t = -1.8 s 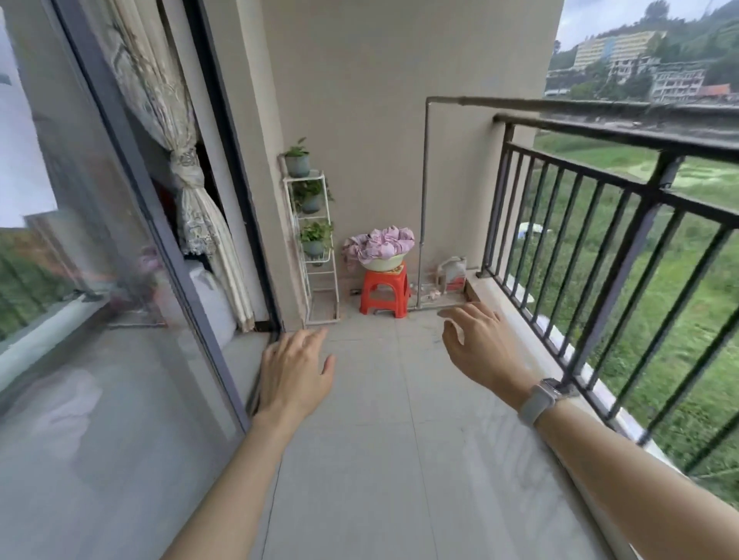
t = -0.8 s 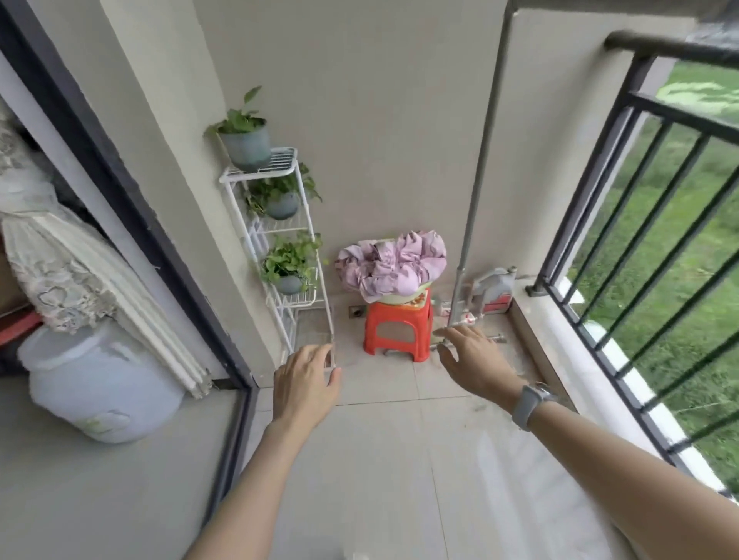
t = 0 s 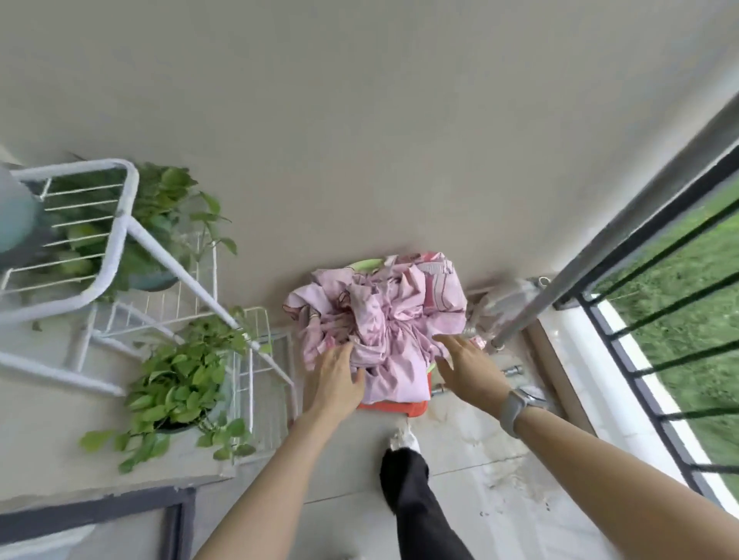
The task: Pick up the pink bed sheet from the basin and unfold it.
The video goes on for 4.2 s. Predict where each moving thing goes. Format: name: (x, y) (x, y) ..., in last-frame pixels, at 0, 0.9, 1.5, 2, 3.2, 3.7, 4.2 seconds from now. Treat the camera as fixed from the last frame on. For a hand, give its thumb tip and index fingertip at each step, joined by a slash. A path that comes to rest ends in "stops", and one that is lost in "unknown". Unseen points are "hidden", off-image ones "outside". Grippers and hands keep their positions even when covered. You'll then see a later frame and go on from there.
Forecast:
pink patterned bed sheet: (381, 323) (381, 316) (372, 208) (379, 259) (378, 266) (399, 277) (422, 125)
left hand: (358, 364)/(349, 339) (367, 305)/(364, 289) (395, 97)/(391, 87) (358, 229)/(323, 229) (401, 267)/(408, 258) (403, 234)/(400, 246) outside
right hand: (437, 357)/(434, 335) (398, 299)/(400, 289) (400, 149)/(412, 90) (427, 182)/(428, 174) (416, 266)/(407, 260) (438, 251)/(425, 231) (502, 22)/outside

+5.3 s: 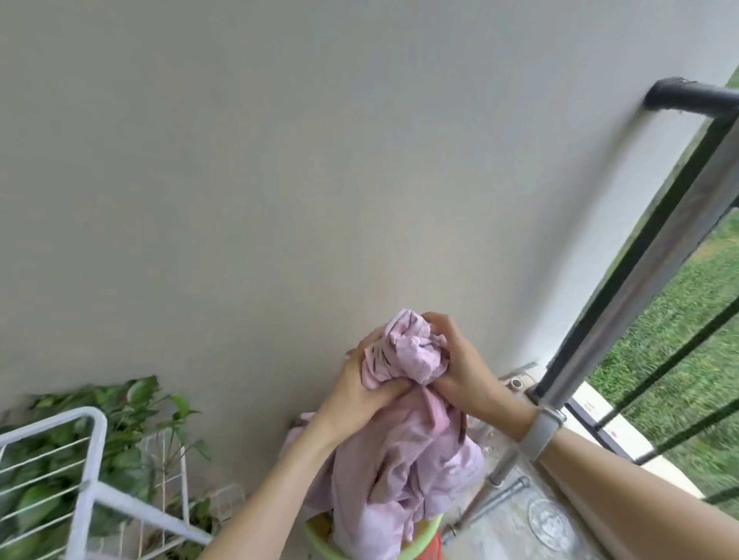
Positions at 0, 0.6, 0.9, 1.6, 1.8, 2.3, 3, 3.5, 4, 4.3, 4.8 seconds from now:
pink patterned bed sheet: (390, 445) (395, 462) (403, 468) (380, 270) (357, 292) (348, 242) (368, 209) (357, 245) (388, 378) (384, 461) (387, 465)
left hand: (411, 385)/(402, 334) (388, 389)/(388, 380) (374, 422)/(381, 427) (307, 20)/(321, 31) (298, 42)/(302, 63) outside outside/(298, 5) (287, 69)/(286, 48) (355, 328)/(351, 299) (314, 346)/(308, 337) (304, 377)/(310, 382)
right hand: (404, 367)/(411, 321) (435, 401)/(440, 389) (450, 413)/(458, 399) (410, 166)/(403, 164) (389, 196)/(395, 179) (398, 98)/(402, 92) (374, 42)/(390, 55) (364, 129)/(362, 79) (427, 224)/(428, 208) (392, 415)/(369, 369) (367, 405)/(370, 404)

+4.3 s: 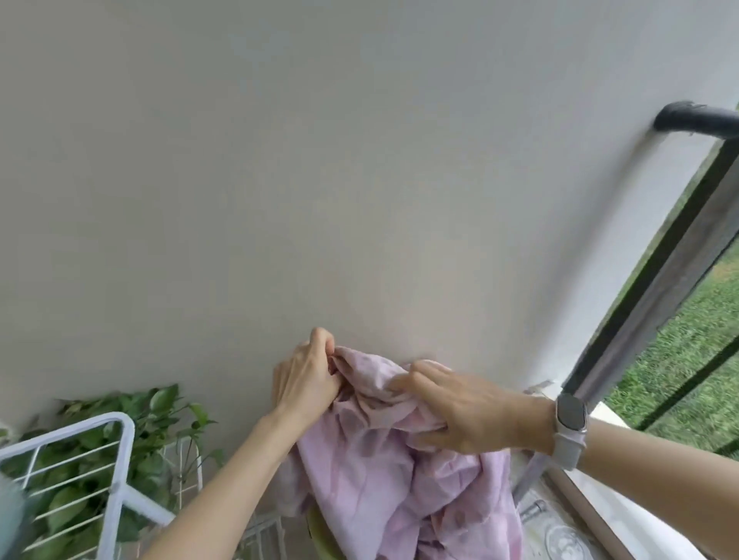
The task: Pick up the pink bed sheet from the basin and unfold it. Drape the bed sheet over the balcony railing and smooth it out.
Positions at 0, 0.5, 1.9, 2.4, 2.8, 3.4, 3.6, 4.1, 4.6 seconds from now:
pink patterned bed sheet: (404, 473) (407, 478) (399, 440) (398, 230) outside outside hidden hidden hidden
left hand: (335, 359)/(329, 349) (327, 388)/(332, 393) (369, 350)/(349, 370) outside/(370, 2) unknown
right hand: (413, 427)/(389, 381) (386, 418)/(388, 417) (409, 319)/(400, 324) (473, 89)/(454, 105) outside unknown

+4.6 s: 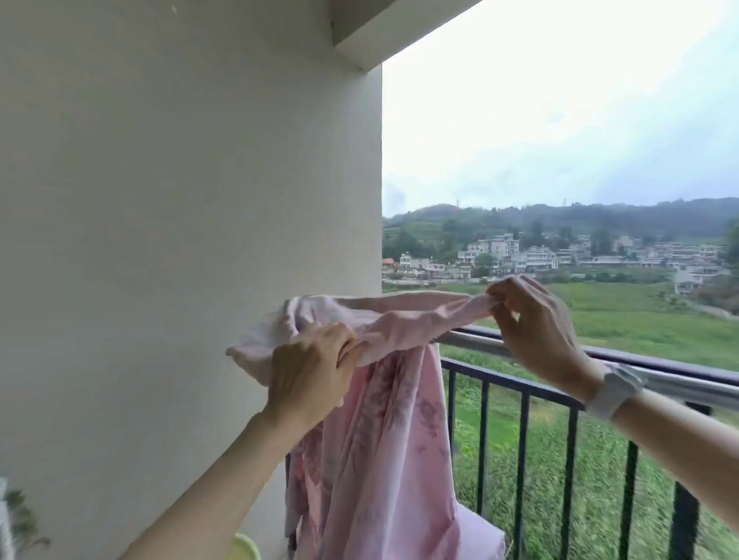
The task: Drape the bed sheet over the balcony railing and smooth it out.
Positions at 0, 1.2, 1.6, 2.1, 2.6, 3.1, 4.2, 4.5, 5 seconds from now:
pink patterned bed sheet: (381, 427) (347, 394) (325, 383) (302, 372) (302, 376) (275, 384) (362, 397) (409, 407) (508, 431)
left hand: (370, 343)/(348, 353) (266, 334)/(262, 324) (261, 316)/(269, 336) (270, 306)/(275, 310) (276, 305)/(278, 309) (253, 341)/(259, 343) (363, 318)/(364, 296) (432, 325)/(440, 307) (612, 334)/(619, 339)
right hand: (493, 291)/(488, 295) (311, 325)/(321, 307) (312, 302)/(317, 303) (265, 355)/(276, 365) (279, 354)/(286, 356) (277, 319)/(291, 313) (433, 283)/(435, 301) (494, 281)/(487, 303) outside

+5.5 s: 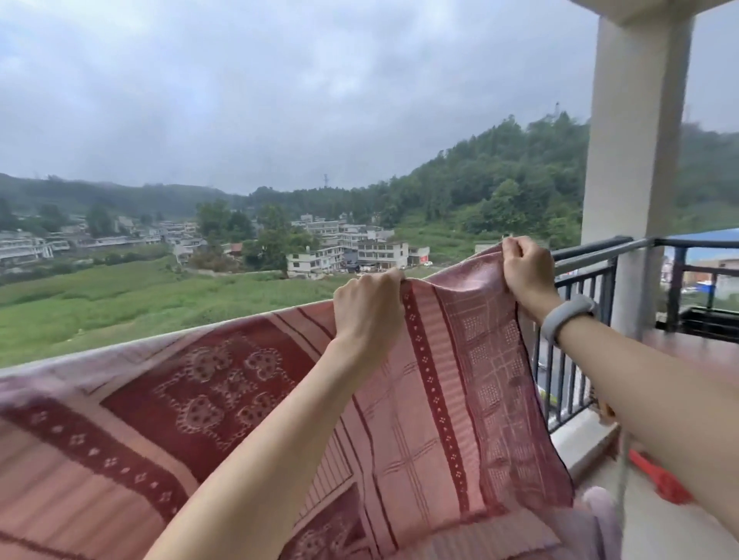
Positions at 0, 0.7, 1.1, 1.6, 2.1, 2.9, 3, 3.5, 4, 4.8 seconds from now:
pink patterned bed sheet: (323, 445) (461, 356) (468, 373) (204, 536) (204, 536) hidden hidden hidden hidden hidden
left hand: (392, 275)/(394, 290) (550, 262)/(556, 265) (522, 291)/(513, 278) (244, 438)/(228, 369) unknown
right hand: (511, 235)/(505, 252) (611, 243)/(605, 249) (552, 275)/(536, 266) (384, 393)/(356, 350) unknown

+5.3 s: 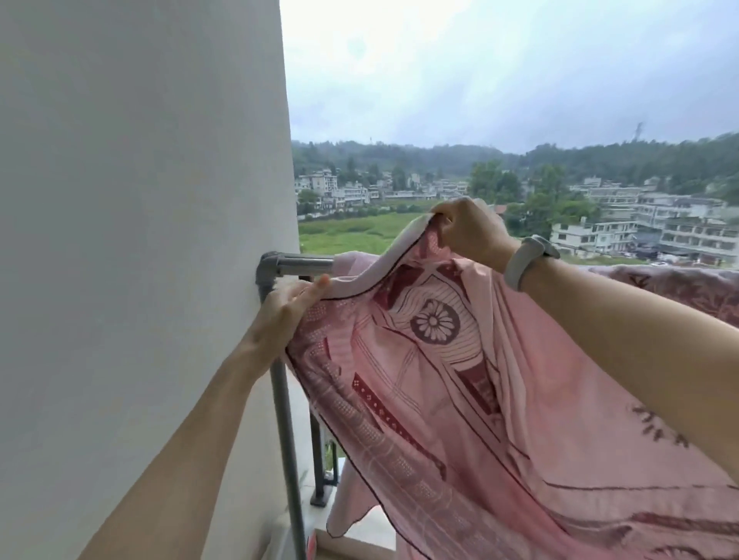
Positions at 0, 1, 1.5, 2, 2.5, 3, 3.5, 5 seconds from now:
pink patterned bed sheet: (554, 421) (398, 368) (394, 413) (431, 416) (463, 427) (479, 415) (511, 431) (496, 416)
left hand: (332, 279)/(337, 289) (191, 275)/(196, 276) (162, 416)/(163, 425) (234, 361)/(228, 341) (318, 273)/(298, 270) (288, 342)/(292, 337) (279, 484)/(290, 486) (344, 289)/(328, 284)
right hand: (443, 219)/(426, 223) (279, 269)/(285, 271) (285, 308)/(274, 304) (270, 457)/(257, 458) (368, 289)/(366, 265) (399, 371)/(383, 370) (443, 510)/(422, 498) (388, 271)/(387, 260)

